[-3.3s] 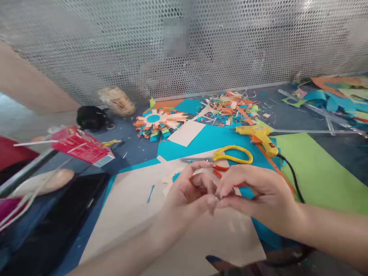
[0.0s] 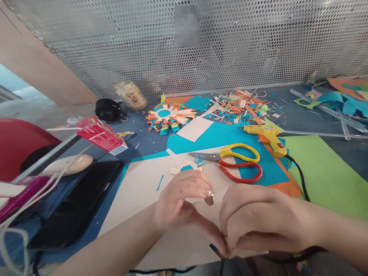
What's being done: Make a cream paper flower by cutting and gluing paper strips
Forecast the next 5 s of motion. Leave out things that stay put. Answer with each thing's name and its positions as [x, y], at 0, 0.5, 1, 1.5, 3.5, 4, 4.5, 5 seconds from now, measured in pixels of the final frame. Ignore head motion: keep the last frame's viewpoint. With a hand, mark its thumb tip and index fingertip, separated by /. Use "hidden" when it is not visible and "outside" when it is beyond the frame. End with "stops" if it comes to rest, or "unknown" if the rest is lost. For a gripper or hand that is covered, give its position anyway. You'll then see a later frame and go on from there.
left hand: [226, 251]/[220, 200] [231, 258]/[242, 198] [236, 267]/[247, 199] [218, 205]/[236, 190] unknown
right hand: [236, 250]/[234, 261] [237, 209]/[222, 204] unknown

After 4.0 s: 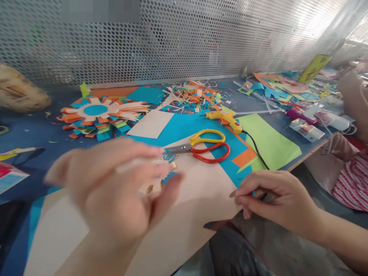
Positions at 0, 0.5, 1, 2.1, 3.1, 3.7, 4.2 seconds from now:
left hand: [172, 165]/[159, 163] [177, 149]/[178, 149] [181, 152]/[182, 149] [177, 148]/[178, 148] [222, 216]/[222, 187] [199, 175]/[208, 176] [202, 183]/[210, 186]
right hand: [238, 201]/[238, 207] [260, 206]/[259, 213] [228, 223]/[238, 214] [247, 222]/[243, 216] [261, 229]/[246, 193] [247, 204]/[235, 167] [252, 213]/[233, 168]

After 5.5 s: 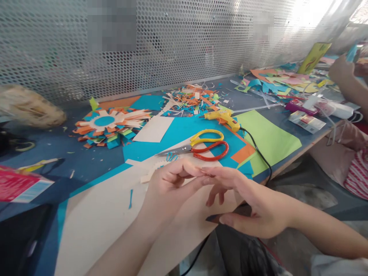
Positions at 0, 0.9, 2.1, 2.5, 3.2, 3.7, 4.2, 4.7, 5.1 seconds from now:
cream paper flower with blue center: [156, 169] [156, 169] [156, 169] [156, 169] [156, 169] [156, 169] [160, 172] [132, 150] [149, 130]
scissors with yellow and red handles: [194, 147] [194, 147] [194, 147] [194, 147] [194, 147] [194, 147] [205, 137] stops
right hand: [225, 218]/[207, 171] [227, 196]/[216, 162] [217, 145]/[221, 148] [176, 152]/[168, 147] [182, 154]/[172, 152] [182, 152]/[173, 149] [188, 143]/[181, 144] [187, 139]/[181, 137] [180, 141]/[178, 134]

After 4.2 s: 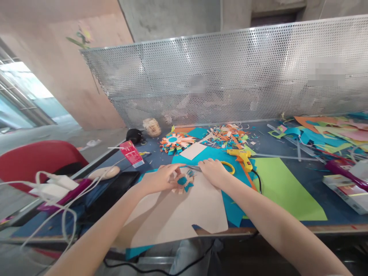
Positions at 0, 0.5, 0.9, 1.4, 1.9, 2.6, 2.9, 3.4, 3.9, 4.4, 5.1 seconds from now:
cream paper flower with blue center: [182, 181] [175, 161] [186, 153] [193, 161] [196, 160] [192, 195] stops
yellow hot glue gun: [241, 156] [241, 156] [241, 156] [241, 156] [241, 156] [241, 156] [241, 156] [242, 155] [244, 136] [212, 149] [211, 148]
cream paper strip: hidden hidden hidden hidden hidden hidden hidden [173, 168] [175, 155] [183, 158] [185, 158]
left hand: [182, 183]/[186, 168] [177, 163]/[177, 158] [187, 154]/[184, 154] [192, 160]/[190, 166] [180, 151]/[183, 148] [175, 178]/[178, 161] [174, 170]/[178, 157] [171, 166]/[175, 154] [169, 152]/[170, 145] [176, 155]/[176, 150] [177, 156]/[177, 151]
right hand: [206, 168]/[201, 168] [206, 165]/[203, 162] [200, 165]/[202, 159] [196, 163]/[201, 161] [199, 162]/[206, 163] [207, 160]/[211, 166] [230, 144]/[234, 151] [242, 163]/[248, 163] [242, 143]/[251, 141] [217, 160]/[222, 148] [217, 159]/[221, 149]

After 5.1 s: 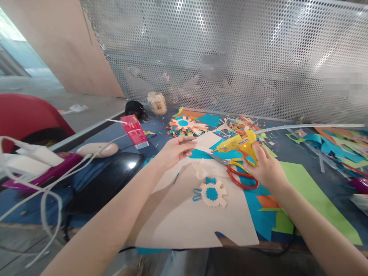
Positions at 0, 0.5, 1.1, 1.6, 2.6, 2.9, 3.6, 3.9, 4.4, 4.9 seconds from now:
cream paper flower with blue center: [212, 194] [212, 194] [212, 194] [212, 194] [212, 194] [212, 194] [212, 194] [212, 194] [211, 192] [214, 178]
yellow hot glue gun: [239, 144] [240, 144] [240, 144] [240, 143] [253, 146] [256, 151] [255, 151] [255, 151] [259, 154] [259, 154]
right hand: [244, 157]/[249, 146] [245, 157]/[247, 146] [246, 156]/[248, 144] [245, 157]/[248, 146] [253, 151]/[259, 152] [257, 156]/[266, 156] [256, 156]/[266, 155] [253, 152]/[261, 149] [214, 199]/[211, 178] [223, 185]/[220, 179]

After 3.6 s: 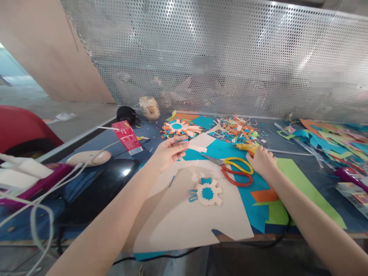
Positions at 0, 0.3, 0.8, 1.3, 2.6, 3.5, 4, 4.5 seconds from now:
cream paper flower with blue center: [208, 193] [208, 193] [207, 192] [208, 177] [229, 161] [225, 163] [224, 168] [223, 179]
cream paper strip: [197, 149] [198, 148] [199, 150] [197, 147] [208, 158] [203, 158] [201, 163] hidden
left hand: [188, 146]/[186, 139] [189, 146]/[186, 138] [190, 146]/[188, 138] [190, 143]/[187, 137] [200, 153]/[197, 146] [213, 163]/[211, 157] [213, 167]/[213, 165] [212, 189]/[223, 185]
right hand: [249, 153]/[258, 152] [246, 150]/[253, 147] [210, 198]/[207, 177] [218, 184]/[215, 178] [225, 163]/[231, 157] [222, 167]/[227, 161] [220, 171]/[225, 169] [226, 184]/[226, 177]

